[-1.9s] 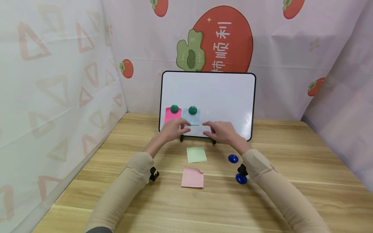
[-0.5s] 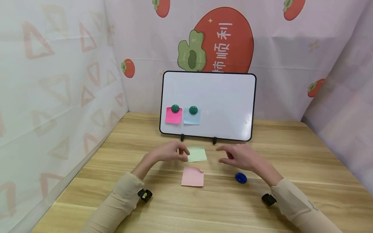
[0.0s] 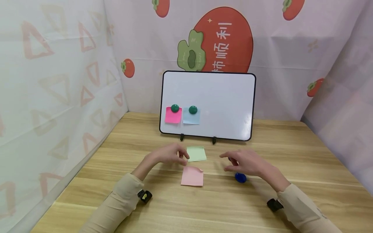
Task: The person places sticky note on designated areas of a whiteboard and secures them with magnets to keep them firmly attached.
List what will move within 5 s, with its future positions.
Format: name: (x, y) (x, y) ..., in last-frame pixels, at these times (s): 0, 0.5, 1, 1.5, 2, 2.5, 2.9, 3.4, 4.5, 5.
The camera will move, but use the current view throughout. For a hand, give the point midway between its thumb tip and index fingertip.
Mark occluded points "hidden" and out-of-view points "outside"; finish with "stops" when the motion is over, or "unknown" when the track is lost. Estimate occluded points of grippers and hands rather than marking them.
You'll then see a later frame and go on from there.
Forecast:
light pink sticky note: (192, 177) (192, 177) (192, 177) (192, 177) (193, 176) (191, 177) (190, 176) (189, 173) (197, 151) (203, 140)
round blue magnet: (241, 178) (241, 178) (241, 178) (241, 178) (239, 176) (237, 175) (235, 173) (234, 171) (232, 168) (232, 168)
left hand: (188, 163) (186, 167) (186, 170) (186, 170) (185, 171) (186, 170) (186, 168) (188, 162) (195, 143) (200, 133)
right hand: (223, 164) (227, 172) (232, 176) (238, 178) (240, 178) (238, 176) (236, 175) (235, 173) (233, 170) (233, 171)

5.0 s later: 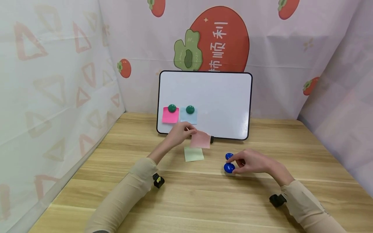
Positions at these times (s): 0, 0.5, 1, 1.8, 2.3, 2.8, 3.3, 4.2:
light pink sticky note: (200, 140) (206, 129) (208, 123) (208, 117) stops
round blue magnet: (229, 168) (230, 168) (230, 167) (229, 167) (225, 156) (221, 139) (216, 123) (210, 111)
left hand: (197, 133) (202, 122) (205, 116) (204, 111) stops
right hand: (230, 170) (231, 170) (231, 170) (231, 169) (226, 158) (223, 142) (217, 125) (210, 111)

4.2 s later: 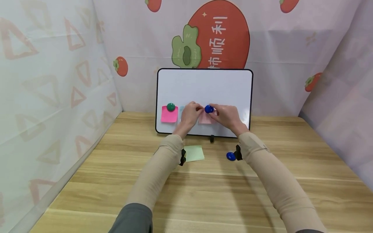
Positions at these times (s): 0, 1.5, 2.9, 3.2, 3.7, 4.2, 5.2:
left hand: (204, 109) (203, 108) (195, 125) (193, 127) (189, 132) (189, 137) (187, 149)
right hand: (210, 110) (210, 110) (217, 130) (217, 134) (220, 141) (224, 146) (227, 153)

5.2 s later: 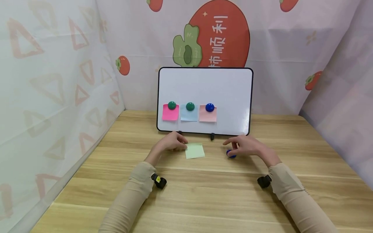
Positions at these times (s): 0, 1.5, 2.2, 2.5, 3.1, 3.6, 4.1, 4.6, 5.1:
light green sticky note: (195, 151) (194, 154) (196, 153) (197, 151) (201, 143) (209, 136) (220, 127) (228, 120) (229, 115)
left hand: (187, 146) (187, 150) (189, 147) (190, 145) (197, 135) (205, 129) (217, 119) (225, 113) (224, 109)

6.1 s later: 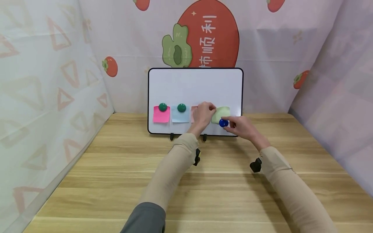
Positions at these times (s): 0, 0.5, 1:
round blue magnet: (224, 123) (222, 109) (221, 108)
right hand: (224, 124) (222, 110) (221, 108)

